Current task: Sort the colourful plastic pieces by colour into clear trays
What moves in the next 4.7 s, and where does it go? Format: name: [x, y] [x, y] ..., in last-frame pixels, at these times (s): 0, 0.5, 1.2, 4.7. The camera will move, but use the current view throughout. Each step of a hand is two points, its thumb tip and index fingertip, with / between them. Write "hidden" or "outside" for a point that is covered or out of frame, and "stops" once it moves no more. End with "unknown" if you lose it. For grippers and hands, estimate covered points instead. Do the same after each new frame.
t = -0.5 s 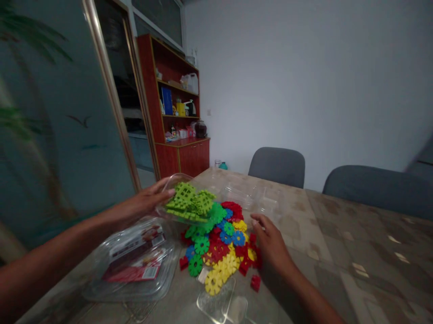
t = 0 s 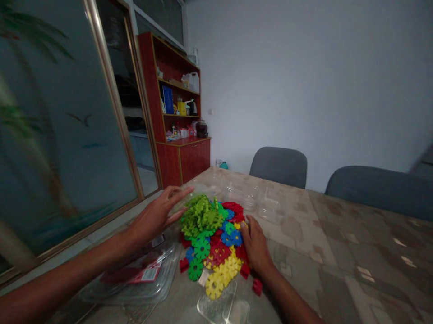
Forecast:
clear plastic tray: [200, 203] [196, 202] [198, 195] [207, 187]
clear plastic tray: [272, 204] [272, 204] [272, 204] [282, 211]
bunch of lime green plastic pieces: [202, 217] [202, 227] stops
left hand: [185, 208]/[193, 188] [185, 216]/[195, 198] [175, 209]/[180, 188] unknown
right hand: [242, 223]/[242, 216] [239, 211]/[234, 207] [221, 222]/[223, 209] [295, 210]/[297, 208]

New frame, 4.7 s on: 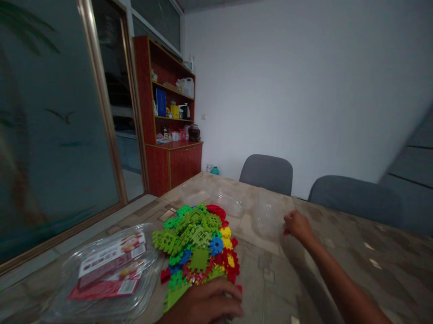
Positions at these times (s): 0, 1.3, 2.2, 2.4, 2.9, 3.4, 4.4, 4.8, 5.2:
clear lid with printed label: [112, 257] [112, 257] [112, 257] [108, 259] [98, 267] [88, 276] [97, 257] stops
stack of clear labelled lids: [107, 287] [107, 287] [107, 287] [104, 286] [89, 293] [70, 302] [107, 285] stops
bunch of lime green plastic pieces: [189, 232] [189, 232] [189, 232] [186, 241] [186, 256] [223, 268] hidden hidden hidden
pile of colourful plastic pieces: [200, 250] [200, 250] [200, 250] [191, 260] [192, 259] [208, 260] [221, 253] [229, 275] [241, 293]
right hand: [279, 216]/[282, 215] [286, 208]/[283, 208] [192, 211]/[191, 215] [169, 213]/[173, 216] [158, 240]/[166, 228] [179, 284]/[182, 264] [195, 217]/[197, 210] [211, 237]/[213, 227] [234, 264]/[236, 251]

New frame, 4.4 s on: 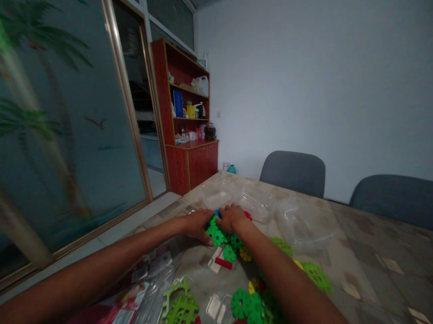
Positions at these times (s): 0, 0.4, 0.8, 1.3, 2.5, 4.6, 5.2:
pile of colourful plastic pieces: [252, 268] [264, 299] outside outside outside outside outside
left hand: [212, 247]/[219, 220] [229, 275]/[242, 238] outside/[275, 274] [275, 252]/[275, 241] outside outside [289, 264]/[285, 246]
right hand: [218, 221]/[219, 213] [237, 246]/[239, 233] [268, 283]/[267, 265] [337, 270]/[319, 265] unknown

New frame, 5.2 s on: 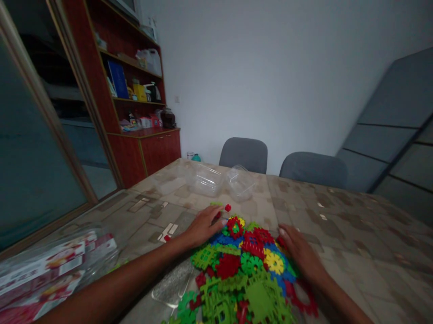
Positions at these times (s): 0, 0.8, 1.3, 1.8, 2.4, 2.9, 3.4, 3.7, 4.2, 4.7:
pile of colourful plastic pieces: [240, 274] [234, 283] [232, 290] [243, 285] [237, 276] [241, 282] [239, 273] [241, 274] [239, 271] [244, 276]
left hand: [224, 221]/[225, 210] [191, 240]/[193, 224] [198, 277]/[207, 242] outside/[236, 320] [195, 229]/[199, 217] [198, 256]/[206, 229] [210, 318]/[213, 263] [228, 231]/[229, 215] [237, 225]/[240, 215] [246, 226]/[250, 223]
right hand: [281, 230]/[273, 227] [219, 227]/[211, 232] outside/[259, 272] outside [303, 251]/[296, 240] [301, 282]/[292, 255] [280, 293]/[274, 259] [262, 223]/[256, 216] [261, 226]/[253, 222] [280, 235]/[268, 229]

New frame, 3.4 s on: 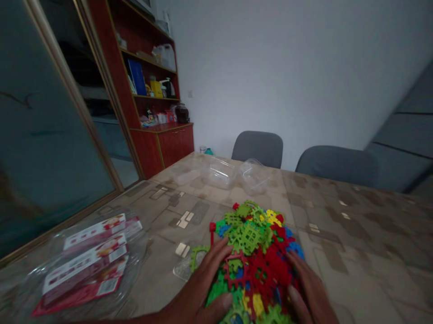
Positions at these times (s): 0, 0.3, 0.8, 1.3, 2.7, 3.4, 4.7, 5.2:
clear plastic tray: [254, 176] [254, 176] [254, 176] [254, 176] [260, 187] [277, 193] [276, 189] [276, 189]
clear plastic tray: hidden hidden hidden hidden [275, 175] [306, 201] stops
pile of colourful plastic pieces: [252, 263] [254, 264] [252, 261] [257, 267] [256, 247] stops
left hand: [226, 299]/[228, 251] [242, 222]/[243, 207] [251, 218]/[253, 209] [260, 219]/[265, 217] [254, 193]/[248, 178] [271, 205]/[272, 200] [202, 174]/[202, 173] [205, 174]/[203, 174]
right hand: [295, 286]/[290, 254] [277, 217]/[270, 210] [276, 220]/[268, 216] [297, 231]/[283, 224] [288, 174]/[289, 174] [323, 206]/[319, 208] [235, 170]/[237, 166] [231, 174]/[233, 171]

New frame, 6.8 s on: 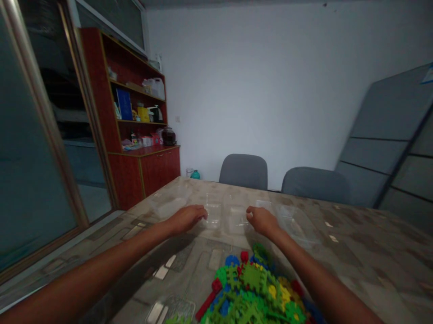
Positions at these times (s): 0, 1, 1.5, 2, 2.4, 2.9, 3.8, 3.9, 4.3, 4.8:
clear plastic tray: [169, 203] [169, 203] [169, 203] [169, 203] [169, 203] [169, 203] [184, 206] [184, 209] [183, 207] [196, 210]
clear plastic tray: [210, 215] [223, 213] [219, 213] [219, 213] [221, 215] stops
clear plastic tray: [236, 217] [245, 219] [247, 223] stops
clear plastic tray: [296, 225] [293, 223] [306, 235] [306, 233] [305, 231] [305, 229] [307, 235] stops
left hand: [199, 219]/[205, 223] [233, 230]/[238, 226] [235, 235]/[239, 238] [230, 236]/[239, 235] [215, 228]/[220, 223] [215, 229]/[219, 228] [171, 205]/[178, 203] [171, 208]/[179, 208] [173, 208]/[176, 209] [200, 204]/[200, 196]
right hand: [244, 218]/[246, 213] [287, 237]/[283, 234] [306, 260]/[297, 240] [310, 252]/[296, 233] [300, 253]/[293, 238] [296, 247]/[290, 238] [335, 276]/[324, 270] [334, 277]/[324, 272] [332, 281]/[323, 275] unknown

